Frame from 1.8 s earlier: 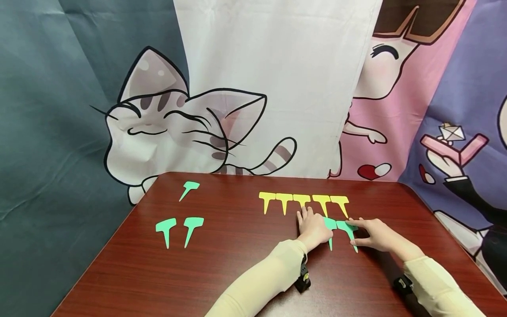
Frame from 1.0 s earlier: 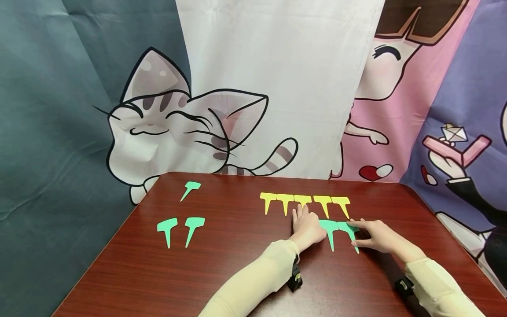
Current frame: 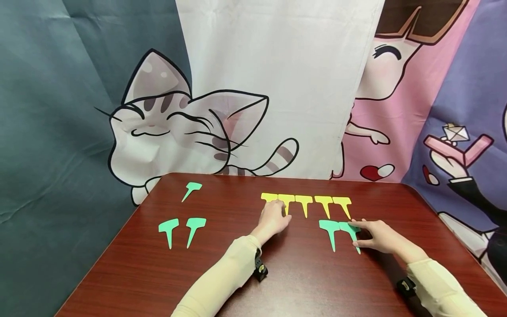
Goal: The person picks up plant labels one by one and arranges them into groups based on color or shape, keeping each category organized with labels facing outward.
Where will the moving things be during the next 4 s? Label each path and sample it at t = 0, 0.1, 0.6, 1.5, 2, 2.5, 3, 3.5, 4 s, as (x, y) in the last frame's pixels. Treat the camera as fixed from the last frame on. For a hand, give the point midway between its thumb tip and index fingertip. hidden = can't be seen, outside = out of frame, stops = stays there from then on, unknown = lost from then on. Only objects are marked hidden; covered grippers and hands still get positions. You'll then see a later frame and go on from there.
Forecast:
left hand: (287, 213) (286, 212) (269, 209) (241, 208) (220, 211) (205, 214) (194, 223) (191, 229) (191, 229)

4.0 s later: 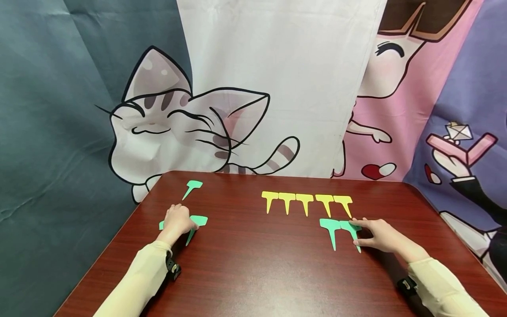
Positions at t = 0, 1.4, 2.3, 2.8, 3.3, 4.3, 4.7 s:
green T-shaped plant label: (197, 224) (199, 223) (200, 221) (208, 219) (226, 219) (256, 218) (267, 220)
left hand: (191, 228) (192, 228) (194, 228) (199, 227) (217, 227) (249, 225) (260, 226)

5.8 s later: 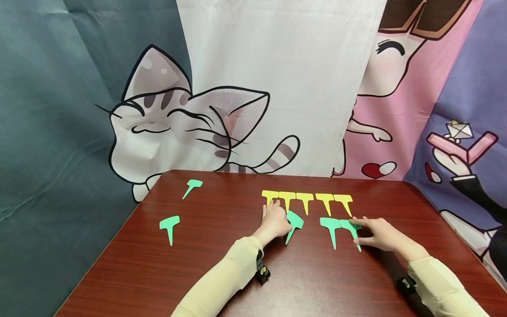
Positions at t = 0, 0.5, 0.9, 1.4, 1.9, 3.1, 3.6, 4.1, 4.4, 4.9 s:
green T-shaped plant label: (294, 225) (300, 226) (304, 227) (307, 226) stops
left hand: (284, 228) (291, 231) (295, 232) (300, 232) (304, 232) (300, 229) (287, 219) (267, 213) (256, 211) (238, 209)

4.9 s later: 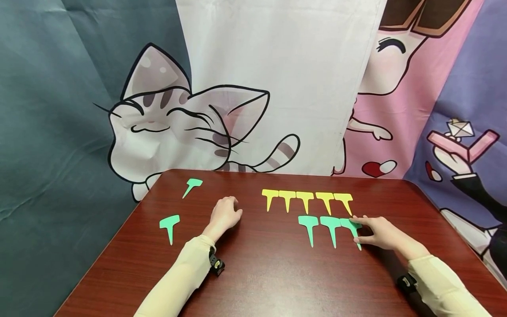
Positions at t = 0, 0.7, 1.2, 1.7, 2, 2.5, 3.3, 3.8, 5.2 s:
left hand: (238, 208) (214, 208) (193, 211) (176, 219) (170, 226) (165, 228) (161, 229) (161, 229) (171, 228)

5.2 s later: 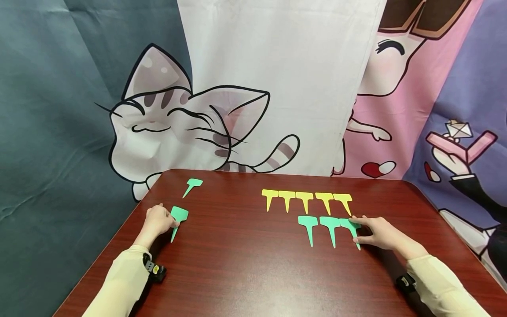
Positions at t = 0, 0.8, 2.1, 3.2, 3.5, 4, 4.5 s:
green T-shaped plant label: (178, 218) (198, 216) (232, 216) (250, 219) (253, 219) (263, 220) (272, 223)
left hand: (171, 227) (189, 224) (225, 223) (243, 226) (248, 227) (258, 228) (267, 230)

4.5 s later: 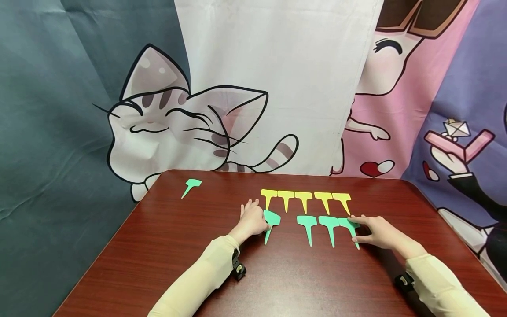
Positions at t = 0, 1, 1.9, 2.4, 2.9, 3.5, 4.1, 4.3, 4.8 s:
green T-shaped plant label: (271, 223) (284, 224) stops
left hand: (266, 229) (279, 231) (283, 230) (283, 229) (283, 229) (270, 223) (252, 210) (245, 207) (226, 200)

